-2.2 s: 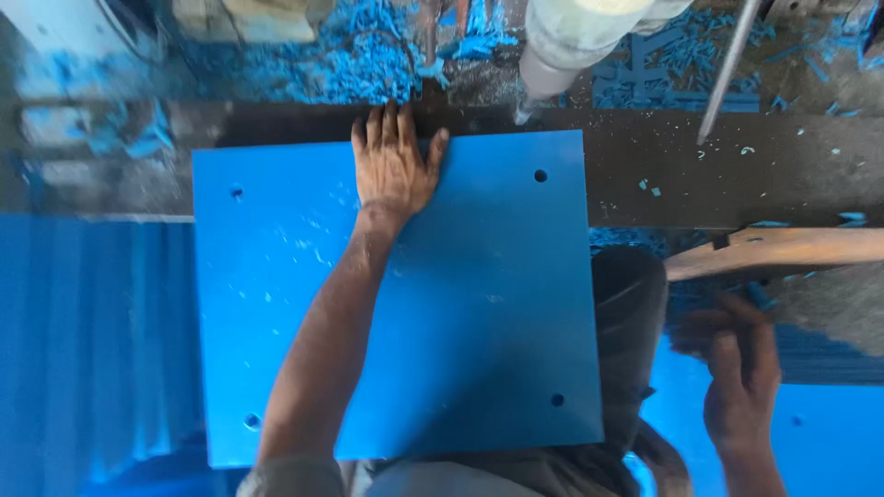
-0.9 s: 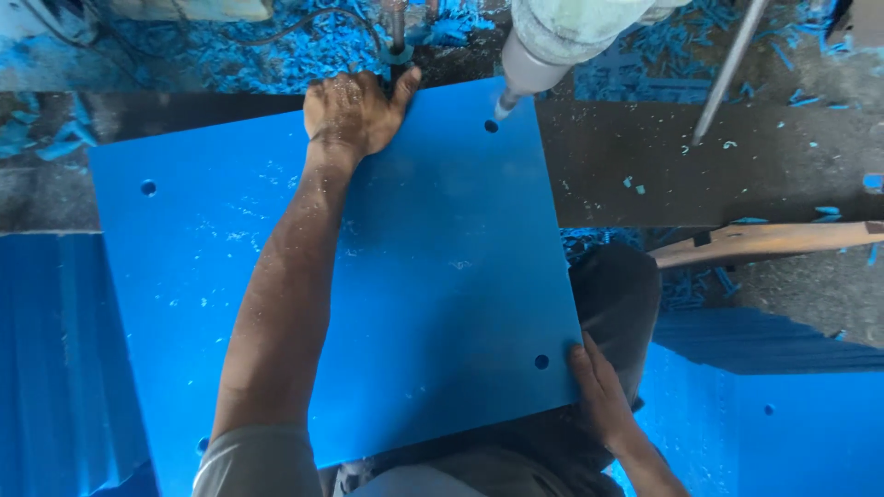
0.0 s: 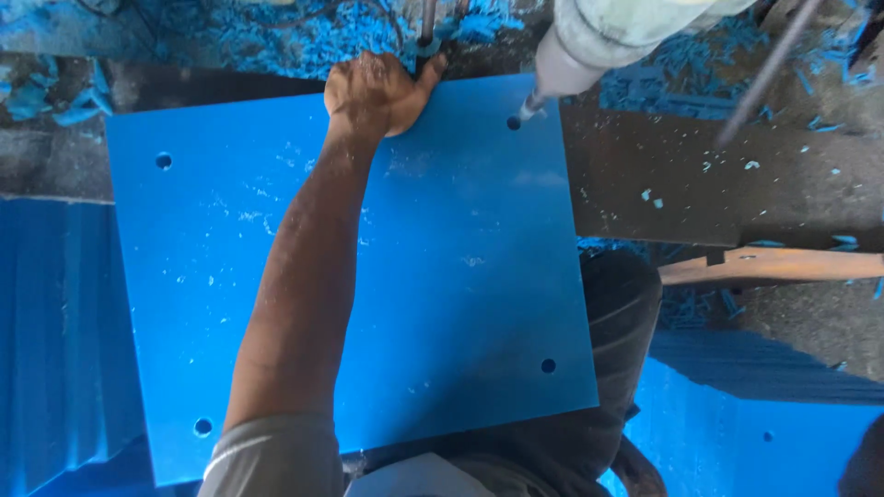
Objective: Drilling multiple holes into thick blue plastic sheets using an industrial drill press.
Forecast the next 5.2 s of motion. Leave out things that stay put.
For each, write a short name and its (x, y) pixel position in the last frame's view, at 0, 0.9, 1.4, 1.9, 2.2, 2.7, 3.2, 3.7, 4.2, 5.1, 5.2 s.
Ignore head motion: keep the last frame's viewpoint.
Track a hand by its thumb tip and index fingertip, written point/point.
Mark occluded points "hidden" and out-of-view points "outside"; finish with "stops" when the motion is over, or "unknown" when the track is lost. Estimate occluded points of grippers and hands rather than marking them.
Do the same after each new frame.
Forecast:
thick blue plastic sheet with corner holes: (358, 271) (349, 270) (352, 267) (354, 273) (352, 274) (354, 270) (353, 273) (353, 276) (346, 279) stops
metal drill press feed lever: (768, 72) (752, 71) (699, 47) (879, 63) (847, 86) (827, 41) (836, 36) (825, 36) (815, 47) (786, 58) (790, 63)
left hand: (437, 61)/(387, 89) (434, 61)/(389, 97) (434, 60)/(389, 90) (422, 60)/(382, 77) (411, 65)/(390, 62) (409, 54)/(381, 78) (402, 59)/(384, 86) (402, 60)/(387, 94) (402, 64)/(385, 86) (397, 78)/(392, 81) (398, 75)/(390, 96)
right hand: (655, 307)/(664, 279) (688, 165)/(697, 135) (656, 99)/(667, 68) (849, 65)/(834, 28) (838, 81)/(756, 112) (802, 50)/(768, 87) (799, 64)/(776, 114) (793, 64)/(767, 134) (791, 84)/(778, 124) (751, 76)/(753, 128) (756, 75)/(761, 126)

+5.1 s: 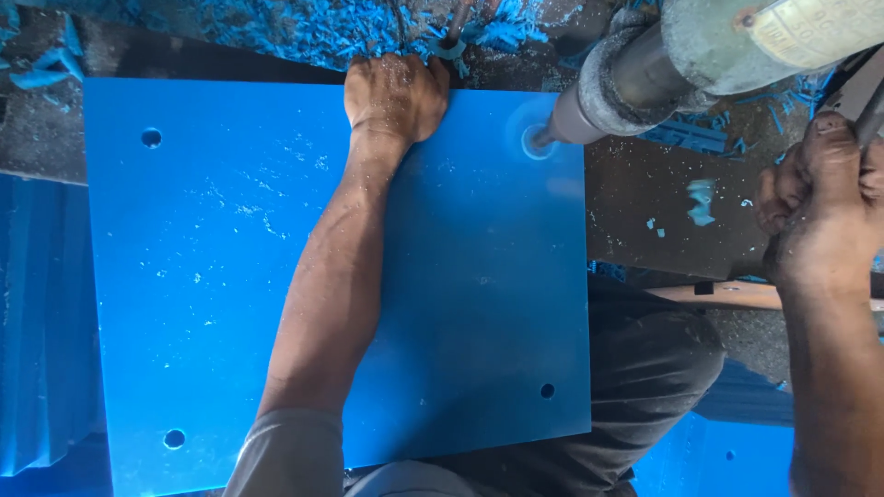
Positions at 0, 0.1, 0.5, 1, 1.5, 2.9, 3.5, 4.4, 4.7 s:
metal drill press feed lever: (870, 116) (872, 121) (865, 130) (865, 114) (855, 103) (852, 88) (843, 74) (831, 71) (822, 74)
left hand: (430, 74)/(421, 76) (430, 71)/(416, 91) (433, 68)/(416, 88) (432, 62)/(415, 92) (427, 70)/(414, 91) (433, 50)/(407, 81) (432, 48)/(406, 79) (429, 61)/(408, 91) (429, 62)/(411, 91)
right hand: (822, 126)/(814, 178) (827, 126)/(822, 176) (829, 125)/(813, 162) (819, 120)/(797, 173) (800, 113)/(774, 178) (806, 89)/(767, 142) (800, 71)/(764, 118) (779, 63)/(744, 102) (784, 54)/(743, 102)

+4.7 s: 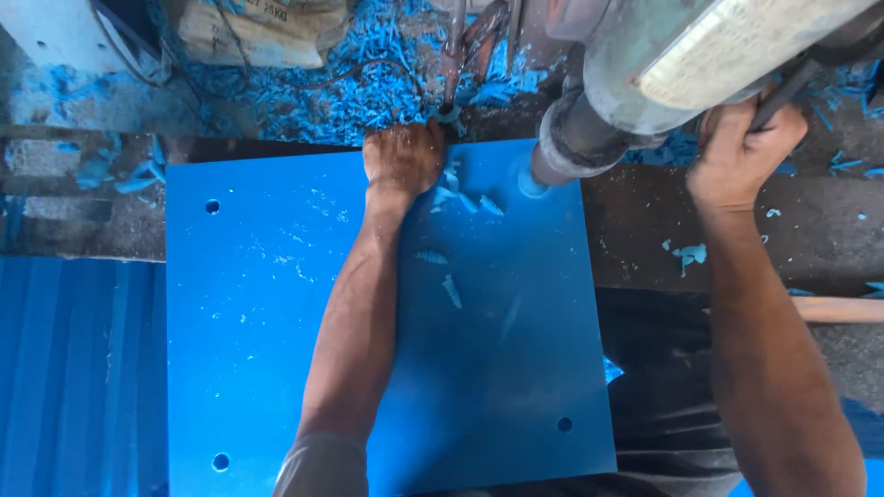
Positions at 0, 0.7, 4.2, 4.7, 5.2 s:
thick blue plastic sheet with corner holes: (384, 319) (373, 321) (366, 318) (357, 336) (372, 344)
metal drill press feed lever: (783, 94) (773, 110) hidden (863, 229) (768, 170)
left hand: (436, 119)/(423, 143) (433, 124)/(421, 145) (424, 141)/(416, 153) (413, 132)/(400, 130) outside/(622, 449)

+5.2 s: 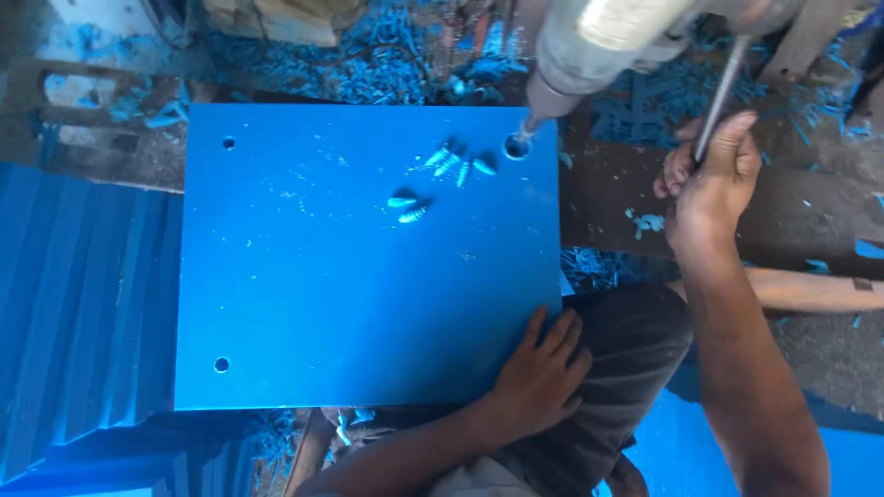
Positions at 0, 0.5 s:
metal drill press feed lever: (722, 94) (763, 113)
left hand: (582, 406)/(587, 359) outside/(434, 492)
right hand: (758, 114)/(700, 136) (782, 132)/(723, 164)

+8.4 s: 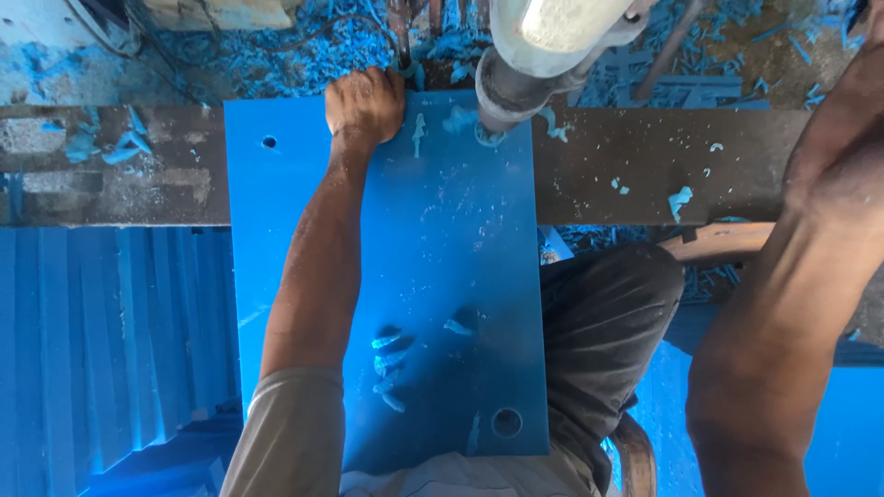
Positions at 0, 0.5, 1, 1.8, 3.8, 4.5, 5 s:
thick blue plastic sheet with corner holes: (387, 280) (384, 280) (383, 286) (384, 281) (380, 284) (382, 300) (389, 287)
metal drill press feed lever: hidden hidden (802, 25) (797, 49) (731, 92) (686, 51) (767, 107)
left hand: (391, 84)/(382, 81) (383, 88)/(378, 80) (386, 94)/(379, 84) (387, 91)/(380, 82) (388, 96)/(384, 81) (419, 193)/(415, 174) (547, 457)/(533, 455)

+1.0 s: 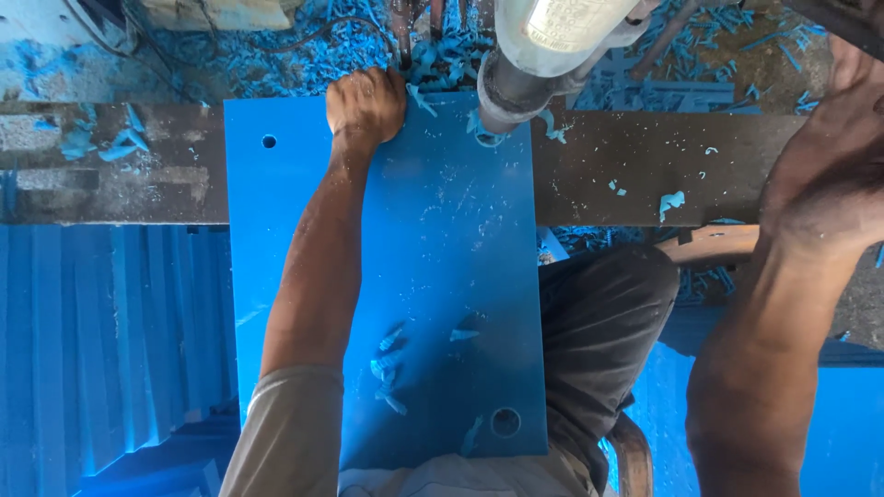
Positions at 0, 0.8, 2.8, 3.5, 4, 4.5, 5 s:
thick blue plastic sheet with corner holes: (385, 280) (386, 275) (383, 278) (387, 295) (391, 281) (344, 283) (344, 269)
metal drill press feed lever: (836, 21) (826, 46) (742, 90) (703, 46) (789, 105) (769, 123) (761, 131)
left hand: (391, 84)/(384, 74) (392, 82)/(385, 72) (393, 86)/(389, 71) (426, 187)/(423, 167) (548, 453)/(534, 451) outside (243, 383)/(200, 363)
right hand: outside/(881, 34) outside/(825, 134) outside (744, 36)/(668, 98) (847, 99)/(752, 129) (802, 90)/(746, 112) (795, 86)/(748, 108)

